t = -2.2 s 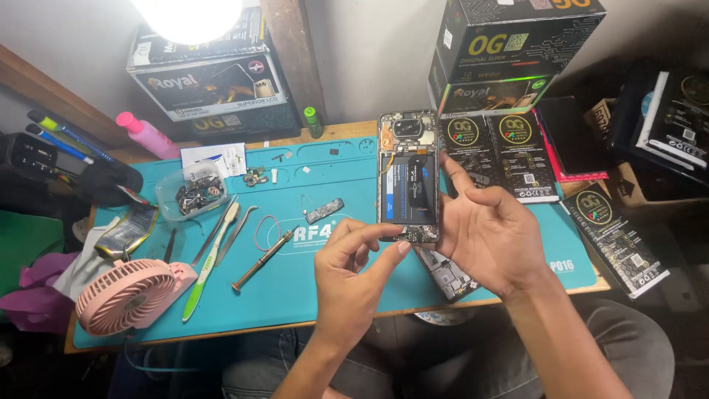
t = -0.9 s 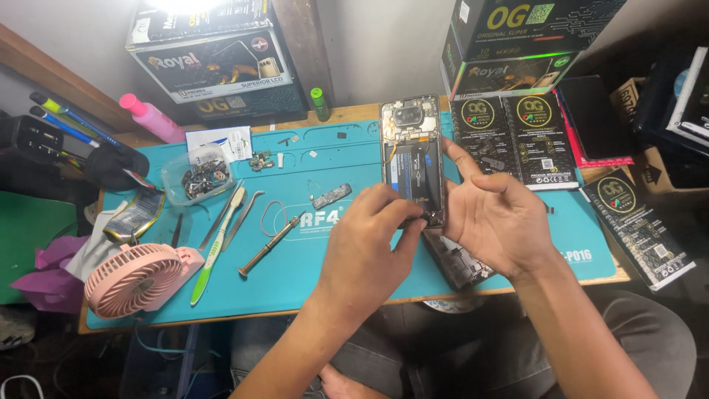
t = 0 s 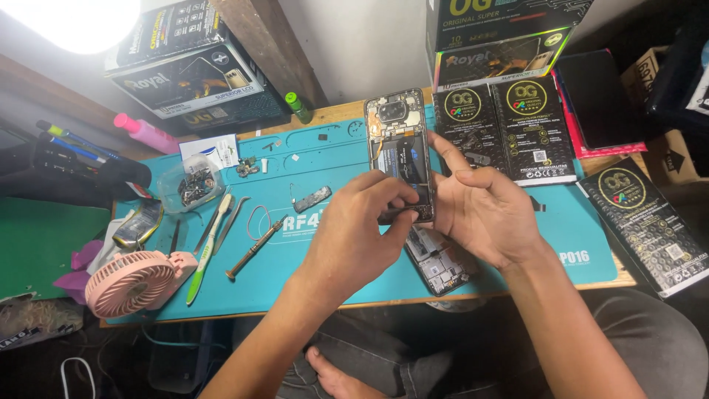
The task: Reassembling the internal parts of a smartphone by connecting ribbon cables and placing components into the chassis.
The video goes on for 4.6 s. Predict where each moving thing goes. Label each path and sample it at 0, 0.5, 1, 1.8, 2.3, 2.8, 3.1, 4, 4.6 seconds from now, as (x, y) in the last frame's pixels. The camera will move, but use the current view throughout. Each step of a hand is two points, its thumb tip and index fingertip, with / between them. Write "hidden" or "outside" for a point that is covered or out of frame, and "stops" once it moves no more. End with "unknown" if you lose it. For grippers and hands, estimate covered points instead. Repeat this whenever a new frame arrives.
left hand: (409, 216)/(416, 203) (401, 217)/(409, 217) (402, 212)/(396, 222) (406, 208)/(401, 209) (399, 213)/(402, 207) (403, 215)/(411, 212) (404, 214)/(409, 213) stops
right hand: (460, 174)/(414, 132) (450, 184)/(410, 133) (450, 185)/(408, 134) (457, 179)/(411, 135) (456, 184)/(411, 134) (440, 199)/(423, 129) (431, 217)/(424, 128) (419, 222)/(424, 122) (429, 210)/(427, 124)

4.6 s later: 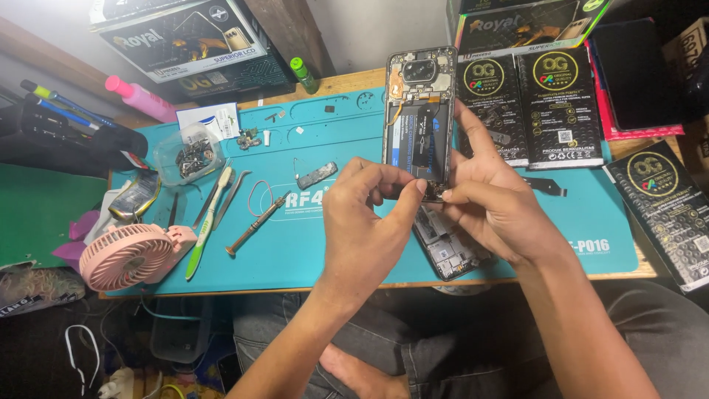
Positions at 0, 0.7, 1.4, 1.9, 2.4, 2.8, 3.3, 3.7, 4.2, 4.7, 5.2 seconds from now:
opened smartphone with battery: (419, 125) (417, 127) (425, 121) (421, 122) (420, 123) (420, 125) (419, 126) (417, 127) (420, 126) (422, 128) (450, 107)
left hand: (418, 182)/(417, 191) (418, 192)/(420, 187) (418, 185)/(429, 181) (432, 194)/(433, 183) (427, 184)/(437, 188) (420, 191)/(425, 185) (427, 192)/(426, 188) (422, 191)/(426, 190) (426, 193)/(428, 190) (428, 188)/(437, 191) (409, 191)/(387, 167)
right hand: (444, 191)/(446, 97) (441, 192)/(448, 99) (444, 190)/(454, 93) (446, 199)/(447, 96) (447, 198)/(444, 98) (448, 194)/(451, 97) (444, 197)/(445, 99) (442, 198)/(443, 99) (445, 198)/(445, 100) (449, 195)/(447, 99) (461, 180)/(484, 85)

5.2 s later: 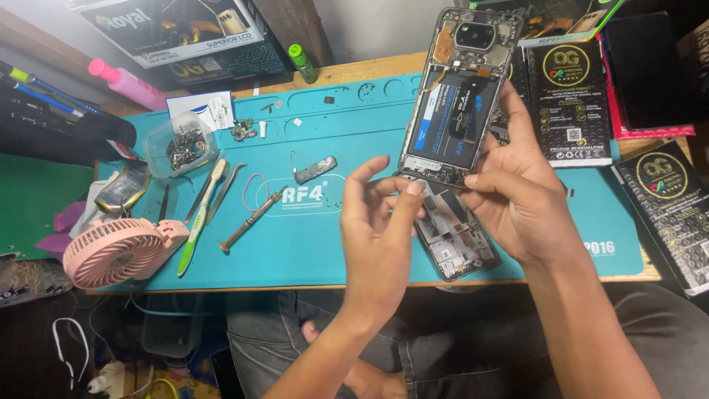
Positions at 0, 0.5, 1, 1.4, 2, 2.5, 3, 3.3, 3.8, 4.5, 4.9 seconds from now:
opened smartphone with battery: (459, 100) (457, 102) (471, 97) (441, 205) (447, 212) (444, 212) (447, 206) (447, 206) (444, 206) stops
left hand: (414, 188)/(391, 162) (432, 178)/(392, 167) (404, 171)/(383, 146) (386, 151)/(390, 140) (414, 180)/(425, 153) (414, 178)/(417, 153) (402, 179)/(403, 159) (404, 171)/(408, 173) (413, 177)/(396, 158) (410, 173)/(407, 153) (412, 166)/(411, 158)
right hand: (469, 177)/(494, 77) (459, 188)/(496, 80) (570, 142)/(517, 121) (471, 195)/(447, 182) (440, 164)/(428, 170) (441, 162)/(432, 176) (447, 159)/(453, 184) (446, 158)/(467, 187) (445, 157)/(470, 188) (438, 160)/(432, 165) (438, 161)/(436, 181)

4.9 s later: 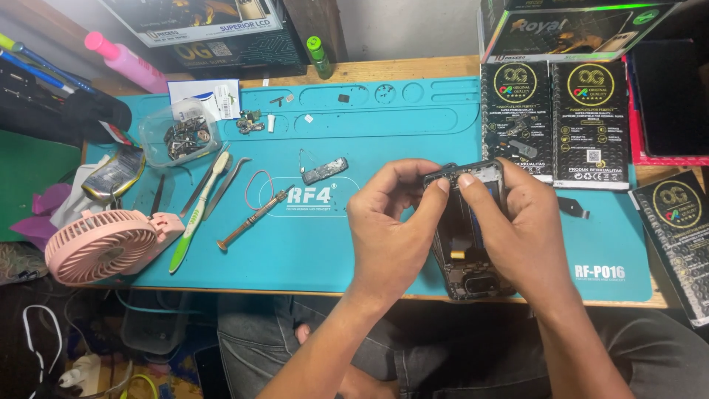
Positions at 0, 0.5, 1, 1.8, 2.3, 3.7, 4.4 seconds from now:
opened smartphone with battery: (469, 228) (473, 225) (479, 222) (484, 223) (484, 223) (462, 230) (475, 223)
left hand: (441, 179)/(441, 171) (438, 186)/(443, 167) (445, 188)/(446, 168) (447, 186)/(450, 167) (445, 185)/(449, 167) (424, 177)/(427, 157) (461, 207)/(451, 154)
right hand: (466, 175)/(462, 196) (472, 174)/(466, 189) (472, 175)/(480, 201) (477, 175)/(499, 210) (477, 175)/(501, 212) (452, 237)/(460, 138) (471, 181)/(470, 159)

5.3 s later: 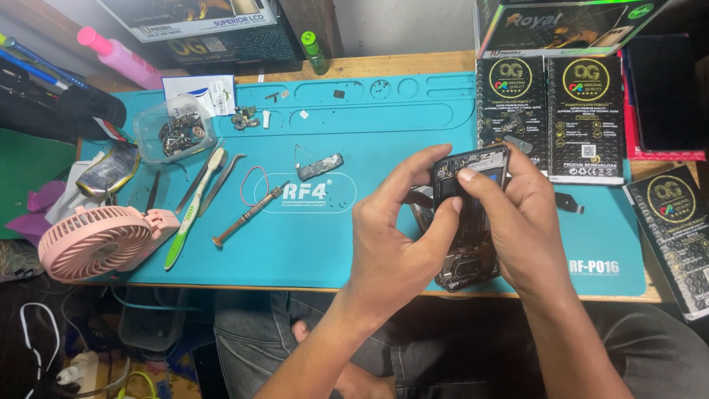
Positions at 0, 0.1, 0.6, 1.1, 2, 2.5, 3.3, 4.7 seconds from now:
opened smartphone with battery: (469, 216) (465, 218) (460, 220) (460, 222) (468, 217) (489, 186) (495, 167) (507, 145)
left hand: (450, 199)/(447, 150) (439, 187)/(444, 154) (434, 185)/(440, 172) (437, 189)/(444, 180) (429, 178)/(436, 165) (402, 173)/(396, 166) (514, 233)/(517, 203) (512, 227)/(502, 230)
right hand: (463, 169)/(458, 150) (460, 173)/(461, 170) (453, 180)/(461, 185) (452, 183)/(462, 192) (450, 207)/(463, 128) (708, 121)/(514, 112) (529, 136)/(470, 143) (574, 133)/(471, 142)

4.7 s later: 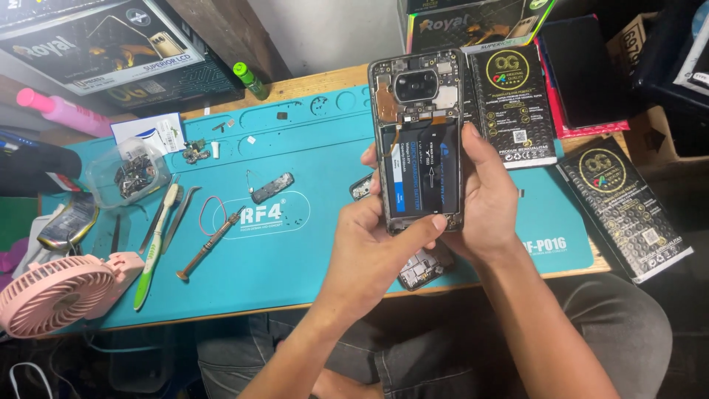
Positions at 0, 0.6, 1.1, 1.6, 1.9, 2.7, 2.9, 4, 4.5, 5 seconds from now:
opened smartphone with battery: (419, 143) (406, 147) (446, 138) (668, 118) (640, 111) (580, 118) (543, 126) (472, 146) stops
small black speaker module: (450, 138) (450, 138) (450, 138) (450, 138) (450, 138) (379, 148) (340, 170) (293, 222) (279, 205) (289, 212)
left hand: (440, 219)/(434, 223) (437, 225)/(424, 231) (417, 225)/(416, 223) (399, 187)/(405, 191) (423, 166)/(430, 155) (379, 152)/(390, 142) (331, 151)/(355, 168) (314, 216)/(313, 208) (289, 199)/(301, 219) (304, 202)/(304, 237)
right hand: (468, 124)/(384, 145) (456, 131)/(373, 148) (490, 112)/(413, 114) outside/(680, 83) outside/(675, 86) (630, 114)/(598, 73) (589, 121)/(562, 77) (503, 143)/(483, 95) (502, 142)/(495, 107) (500, 144)/(485, 104)

